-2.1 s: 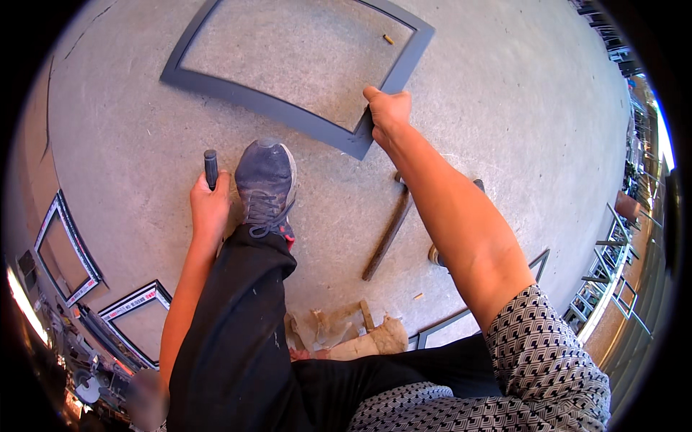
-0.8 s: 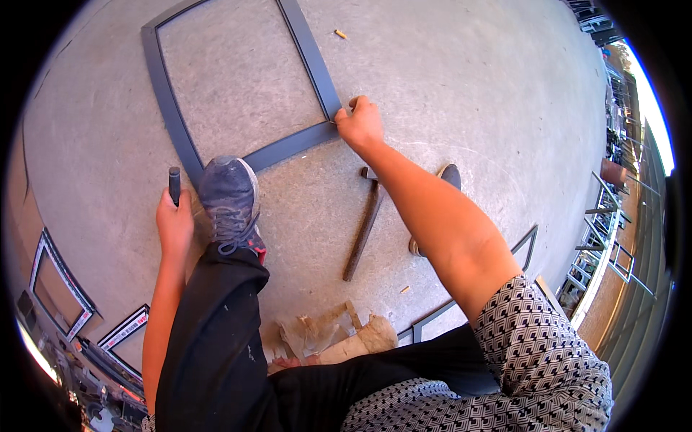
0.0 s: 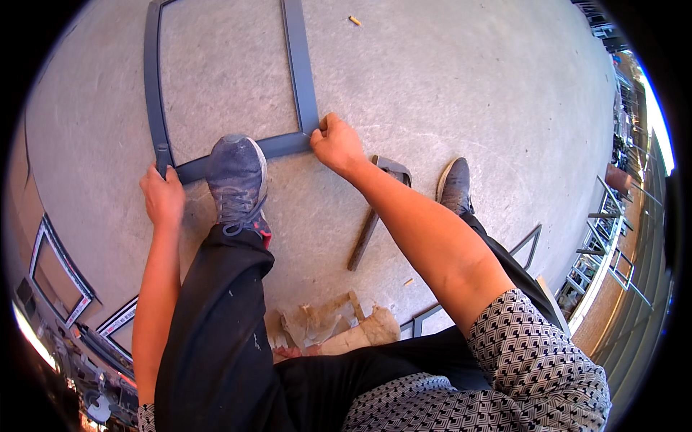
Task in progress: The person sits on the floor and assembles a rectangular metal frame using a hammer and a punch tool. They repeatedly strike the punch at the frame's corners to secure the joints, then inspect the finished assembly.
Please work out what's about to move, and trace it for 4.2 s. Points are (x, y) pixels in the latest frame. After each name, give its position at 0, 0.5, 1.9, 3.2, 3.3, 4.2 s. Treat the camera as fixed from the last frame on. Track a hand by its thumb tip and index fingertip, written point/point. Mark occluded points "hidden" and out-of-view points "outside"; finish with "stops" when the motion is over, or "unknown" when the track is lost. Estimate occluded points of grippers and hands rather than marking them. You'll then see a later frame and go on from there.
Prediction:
claw hammer: (372, 216) (372, 216) (375, 183) (355, 188) stops
black-handled screwdriver-style punch: (162, 164) (155, 170) (169, 140) (255, 136) (256, 136) (262, 141)
left hand: (169, 167)/(158, 166) (162, 170)/(158, 181) (184, 126)/(195, 124) (281, 134)/(275, 138) (284, 134)/(277, 137) (285, 141)/(282, 137)
right hand: (316, 133)/(324, 131) (317, 142)/(320, 138) (356, 196)/(361, 194) (329, 192)/(335, 197) stops

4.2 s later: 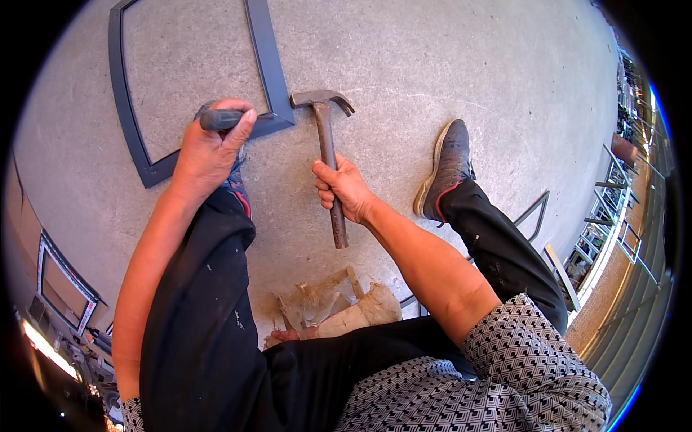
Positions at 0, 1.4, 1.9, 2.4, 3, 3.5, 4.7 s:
claw hammer: (328, 160) (382, 131) (396, 155) (402, 132) (387, 133) (437, 151) (387, 129)
black-handled screwdriver-style punch: (229, 119) (265, 113) (282, 113) (239, 109) (235, 110) (268, 114) (244, 98)
left hand: (253, 116)/(252, 112) (282, 114)/(273, 115) (288, 123)/(282, 118) (258, 103)/(253, 114) (258, 106)/(251, 117) (282, 119)/(267, 124) (266, 96)/(261, 105)
right hand: (313, 162)/(321, 168) (366, 176)/(381, 174) (377, 218)/(392, 203) (395, 180)/(401, 188) (382, 185)/(391, 193) (386, 220)/(395, 209) (388, 175)/(394, 193)

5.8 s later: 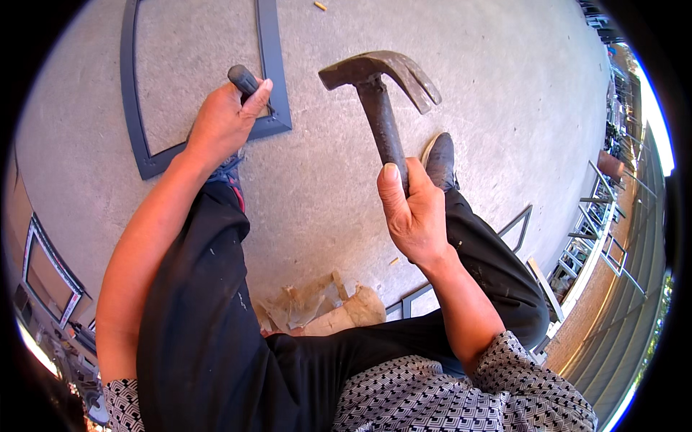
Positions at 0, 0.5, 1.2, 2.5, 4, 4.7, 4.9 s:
gray rectangular metal frame: (201, 65) (201, 65) (201, 65) (201, 65) (198, 60) (192, 73) (217, 139)
claw hammer: (381, 124) (412, 111) (467, 90) (344, 204) (346, 197) (414, 343) (414, 343)
black-handled screwdriver-style punch: (249, 86) (254, 88) (279, 97) (147, 193) (176, 161) (148, 178) (87, 232)
left hand: (269, 87)/(260, 99) (276, 88)/(265, 99) (295, 101)/(278, 108) (153, 183)/(155, 190) (197, 162)/(189, 143) (163, 198)/(151, 166) (104, 261)/(92, 249)

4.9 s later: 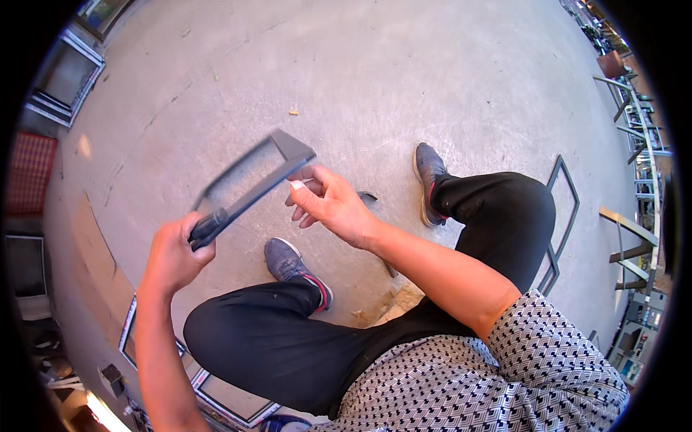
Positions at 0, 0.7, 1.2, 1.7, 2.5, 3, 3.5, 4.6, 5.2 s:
gray rectangular metal frame: (247, 181) (264, 203) (289, 213) (304, 206) (287, 232) (283, 232) (285, 230) (276, 243) (273, 244)
black-handled screwdriver-style punch: (201, 228) (200, 239) (239, 255) (294, 234) (503, 246) (484, 255) (465, 258) (449, 265) (418, 233)
left hand: (208, 242)/(203, 236) (221, 243)/(210, 234) (250, 249)/(242, 240) (277, 247)/(268, 201) (287, 266)/(272, 262) (286, 264)/(271, 260) (286, 263)/(273, 258) (348, 256)/(351, 213) (350, 249)/(348, 210)
right hand: (294, 187)/(293, 186) (333, 244)/(328, 212) (288, 285)/(291, 253) (308, 249)/(307, 221) (625, 284)/(601, 218) (583, 313)/(574, 236) (536, 334)/(546, 245) (513, 343)/(530, 241) (451, 253)/(474, 161)

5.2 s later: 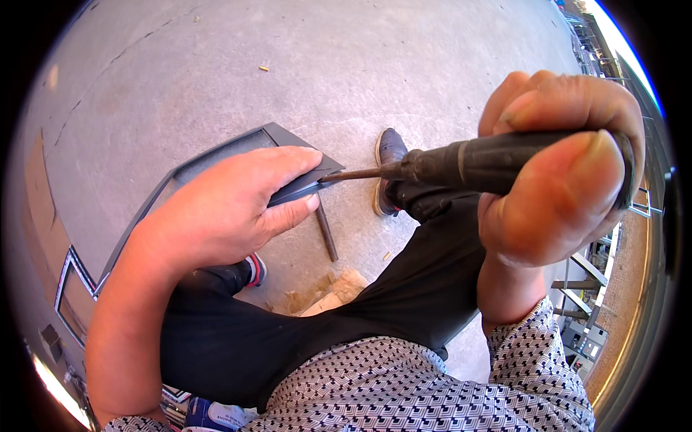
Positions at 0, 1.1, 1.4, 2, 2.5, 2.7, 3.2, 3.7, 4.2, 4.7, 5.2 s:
gray rectangular metal frame: (216, 192) (218, 180) (217, 183) (215, 189) (211, 189) (206, 193) (208, 191) (237, 173) (265, 151) (260, 164) (241, 130)
black-handled screwdriver-style punch: (454, 165) (429, 232) (412, 232) (377, 202) (377, 231) (365, 243) (356, 210) (483, 165) (485, 159) (376, 216) (378, 199)
left hand: (310, 206)/(314, 163) (305, 215)/(311, 165) (306, 214)/(311, 163) (306, 216)/(312, 169) (313, 213)/(314, 165) (307, 216)/(310, 164) (307, 215)/(309, 165) (284, 205)/(281, 160) (273, 183)/(264, 146) (275, 197)/(240, 186) (269, 225)/(259, 193)
right hand: (526, 181)/(524, 103) (593, 358)/(532, 322) (588, 351)/(523, 324) (658, 189)/(537, 275) (607, 372)/(503, 338) (566, 423)/(482, 363) unknown

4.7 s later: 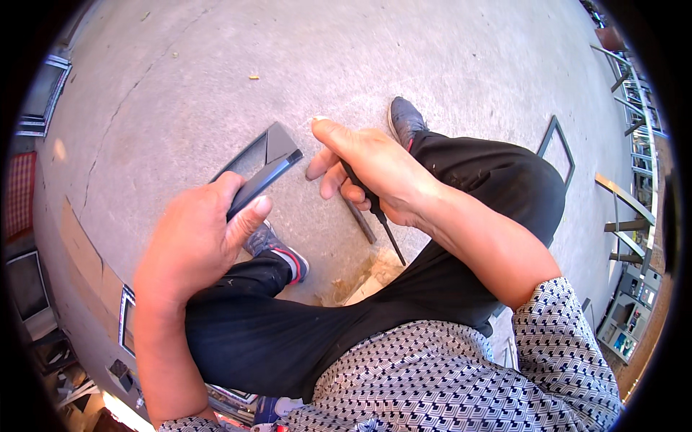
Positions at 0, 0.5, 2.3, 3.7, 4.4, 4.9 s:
gray rectangular metal frame: (247, 181) (213, 162) (203, 91) (217, 114) (203, 132) (201, 136)
black-handled screwdriver-style punch: (371, 200) (357, 186) (346, 106) (306, 175) (303, 206) (305, 201)
left hand: (266, 208)/(238, 205) (269, 233)/(248, 209) (142, 148)/(155, 148) (50, 165)/(100, 140) (42, 188)/(72, 157) (45, 186)/(74, 158)
right hand: (312, 125)/(319, 175) (300, 157)/(316, 173) (285, 101)/(286, 113) (283, 187)/(289, 181) (290, 211)/(291, 194) (294, 208)/(291, 186)

